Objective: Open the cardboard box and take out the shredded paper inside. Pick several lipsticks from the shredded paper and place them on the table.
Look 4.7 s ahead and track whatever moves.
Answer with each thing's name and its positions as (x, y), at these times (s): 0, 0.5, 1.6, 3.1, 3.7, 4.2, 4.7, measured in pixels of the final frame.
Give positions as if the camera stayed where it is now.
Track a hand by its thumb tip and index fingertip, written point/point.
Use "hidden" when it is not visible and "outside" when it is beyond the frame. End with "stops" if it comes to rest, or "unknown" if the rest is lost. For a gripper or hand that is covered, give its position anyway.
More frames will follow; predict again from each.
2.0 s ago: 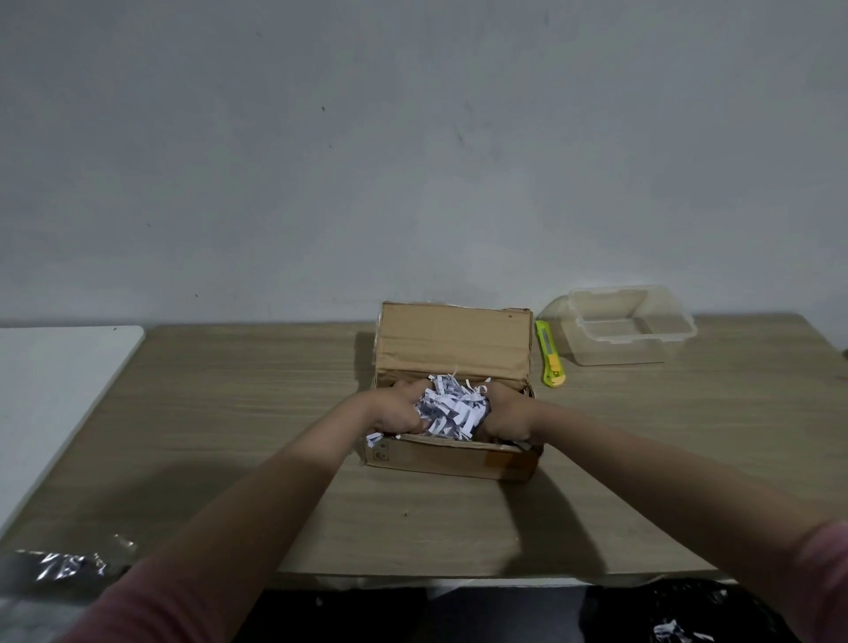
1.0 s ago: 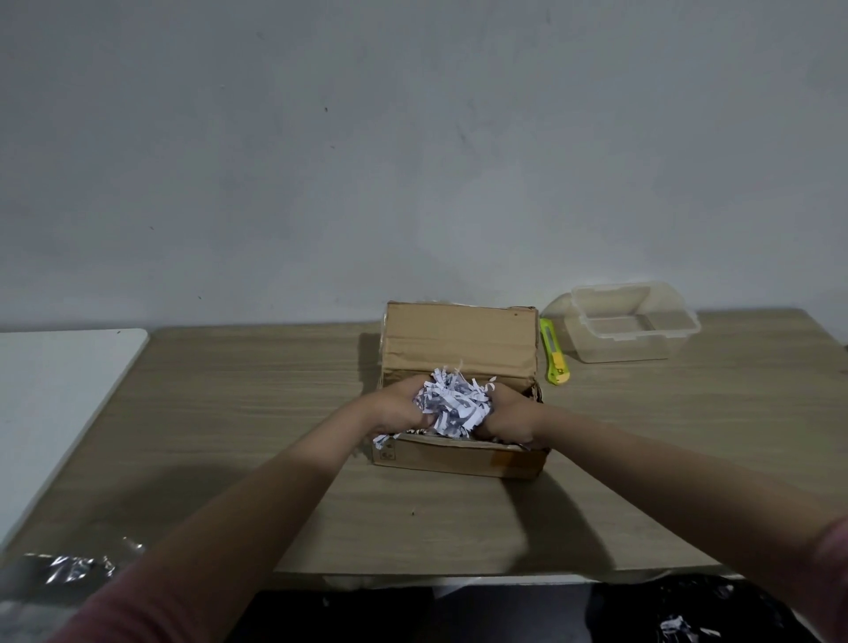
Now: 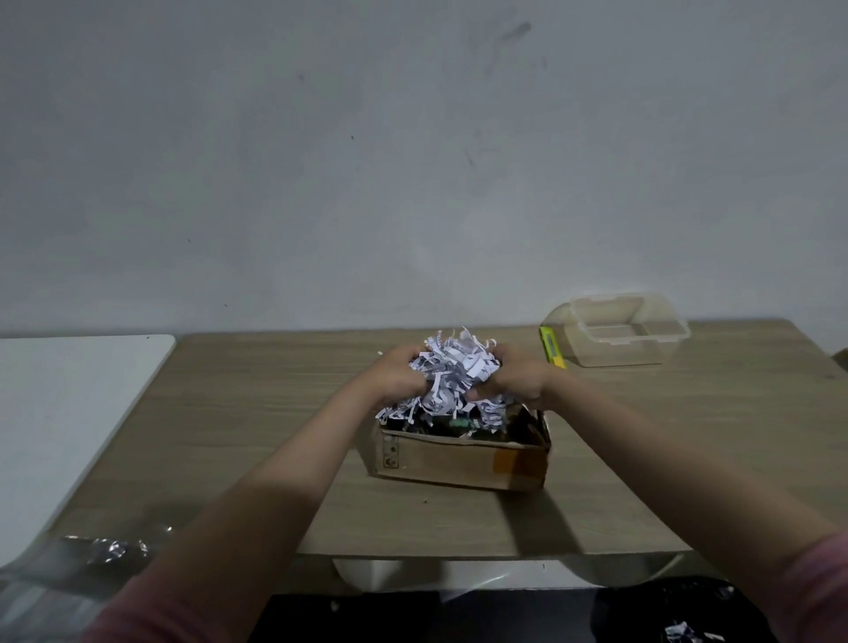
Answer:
brown cardboard box: (461, 441) (459, 422) stops
bunch of white shredded paper: (452, 379) (496, 340) (722, 410) (729, 423) (731, 426) (739, 431) (720, 425)
left hand: (417, 393)/(437, 368) (461, 344)/(478, 328) (657, 430)/(636, 380) (643, 435)/(644, 417) (640, 440)/(633, 409) (611, 431)/(615, 390) (627, 445)/(601, 411)
right hand: (472, 402)/(468, 382) (516, 365)/(513, 343) (693, 453)/(663, 386) (712, 425)/(682, 414) (752, 458)/(697, 414) (692, 460)/(669, 400) (682, 469)/(648, 428)

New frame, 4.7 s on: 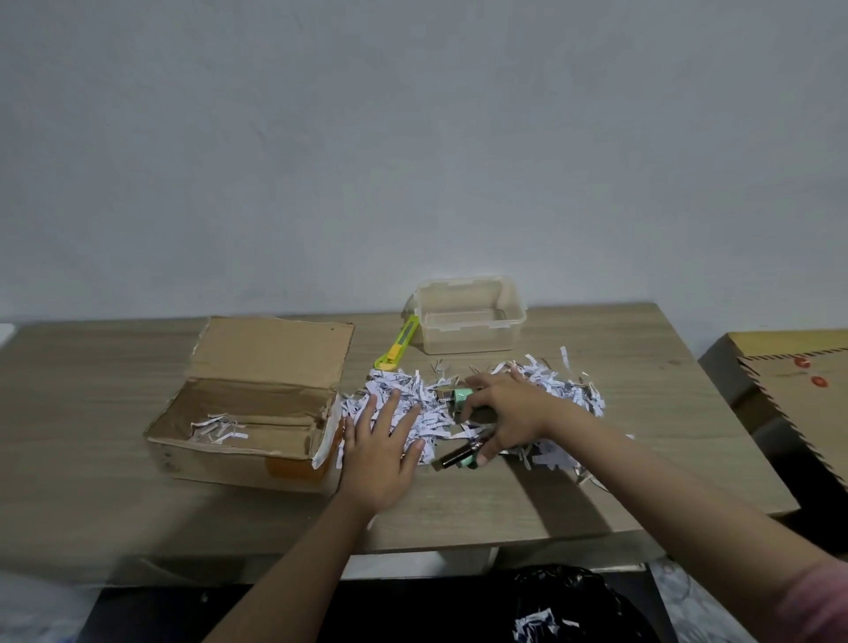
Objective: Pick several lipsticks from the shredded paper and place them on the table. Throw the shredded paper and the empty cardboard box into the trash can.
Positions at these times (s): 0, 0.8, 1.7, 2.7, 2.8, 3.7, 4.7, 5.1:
bunch of white shredded paper: (457, 416) (477, 417) stops
black and mint lipstick bundle: (465, 453) (468, 385) (606, 382) (623, 395) stops
thick mint and brown lipstick bundle: (461, 395) (461, 395) (461, 395) (531, 334) (584, 335) hidden (641, 381) (641, 381)
left hand: (421, 436)/(417, 400) (417, 435)/(418, 405) (418, 436)/(418, 409) (417, 436)/(418, 412) (417, 436)/(418, 413) (431, 414)/(431, 381) (430, 404)/(408, 382) (455, 396)/(454, 376)
right hand: (477, 461)/(463, 417) (470, 385)/(470, 376) (609, 376)/(621, 364) (523, 354)/(530, 322) (574, 353)/(584, 324) (593, 376)/(596, 357) (514, 413)/(539, 371) (471, 399)/(473, 379)

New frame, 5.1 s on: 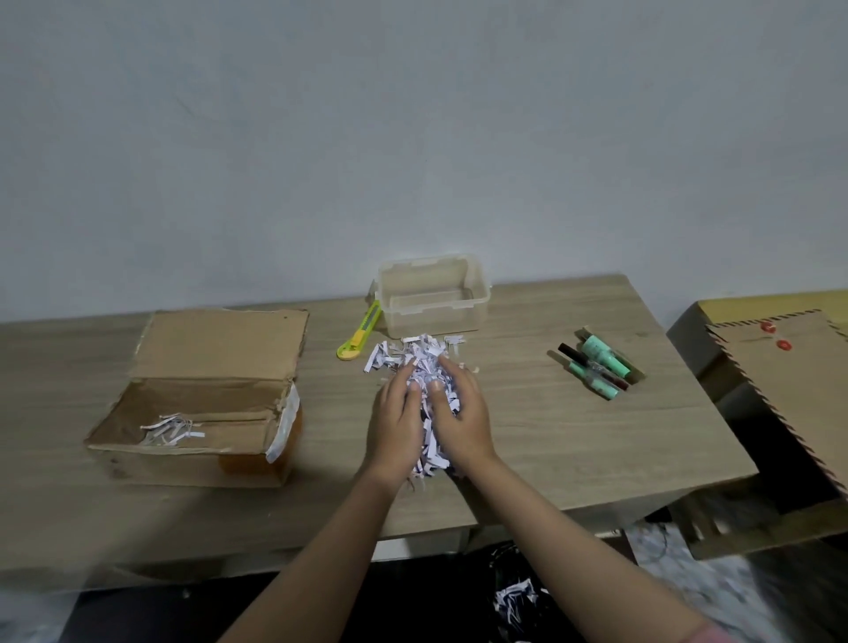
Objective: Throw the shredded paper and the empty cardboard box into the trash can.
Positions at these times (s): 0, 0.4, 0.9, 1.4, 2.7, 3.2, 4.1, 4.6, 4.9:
bunch of white shredded paper: (428, 400) (447, 397) (598, 546) outside (525, 631) stops
small clump of paper scraps: hidden (451, 392) (451, 392) (451, 392) (451, 392) (451, 392) (387, 395) hidden hidden
left hand: (415, 381)/(416, 360) (429, 381)/(438, 361) (576, 537)/(596, 509) outside/(581, 632) (504, 506)/(532, 524) (426, 396)/(423, 395) (365, 406)/(362, 395) (344, 447)/(349, 417) (343, 442)/(348, 415)
right hand: (431, 383)/(435, 362) (462, 381)/(459, 363) (634, 559)/(629, 527) outside (584, 526)/(572, 557) (440, 407)/(479, 360) (382, 391)/(388, 352) (402, 449)/(414, 451) (431, 450)/(455, 474)

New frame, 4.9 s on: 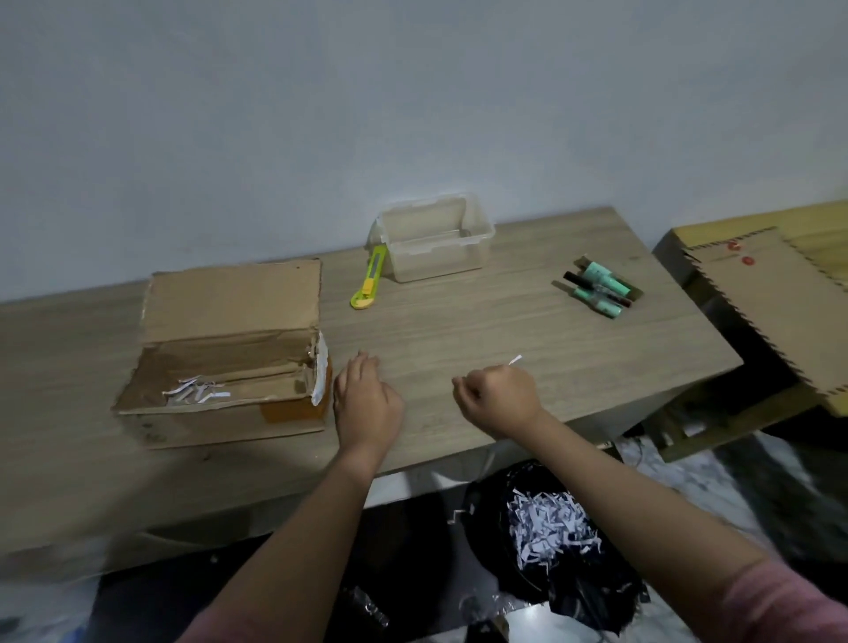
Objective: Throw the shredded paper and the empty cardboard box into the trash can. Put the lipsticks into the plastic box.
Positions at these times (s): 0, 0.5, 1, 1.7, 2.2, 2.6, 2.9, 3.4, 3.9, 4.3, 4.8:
brown cardboard box: (229, 363) (229, 363) (229, 363) (229, 363) (239, 357) (501, 390) (693, 508) (658, 560) (585, 524) (586, 519) (604, 562)
left hand: (377, 384)/(375, 360) (380, 384)/(379, 366) (384, 380)/(381, 364) (318, 382)/(315, 355) (158, 365)/(161, 354) (413, 392)/(402, 355) (595, 428)/(583, 395) (581, 490)/(578, 503) (567, 530)/(555, 507) (558, 516)/(551, 495) (506, 421)/(514, 406)
right hand: (460, 382)/(487, 401) (605, 483)/(596, 498) (592, 493)/(593, 500) (436, 366)/(438, 359) (287, 352)/(325, 313) (599, 393)/(636, 368) outside/(809, 499) (747, 541)/(742, 535) (634, 524)/(632, 496) (617, 508)/(638, 492) (614, 406)/(612, 400)

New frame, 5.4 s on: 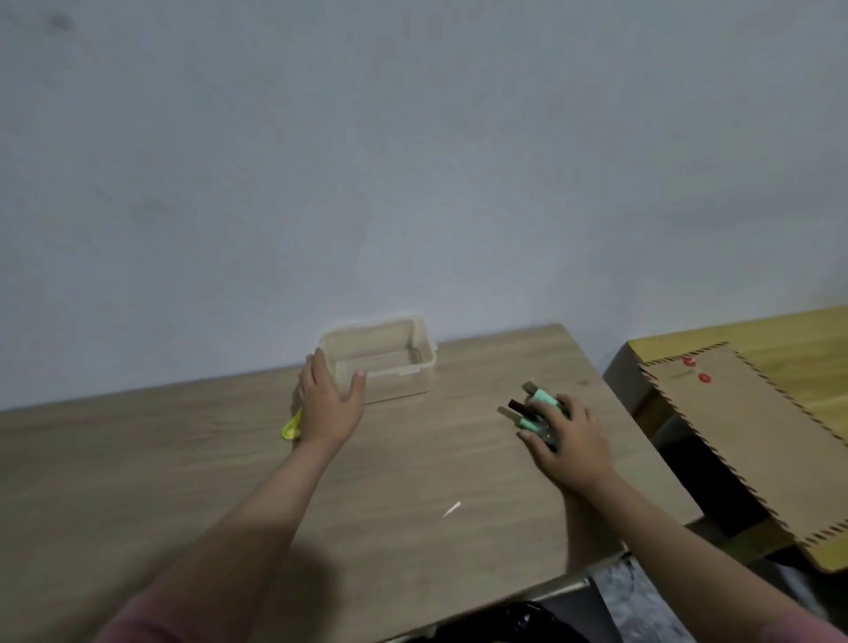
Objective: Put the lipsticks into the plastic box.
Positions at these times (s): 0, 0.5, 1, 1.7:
black and mint lipstick bundle: (534, 422) (520, 401) (377, 352) (372, 365)
thick mint and brown lipstick bundle: (546, 399) (528, 385) (375, 343) (372, 357)
right hand: (522, 433)/(531, 407) (512, 408)/(514, 393) (381, 365)/(365, 348) (377, 345)/(368, 333)

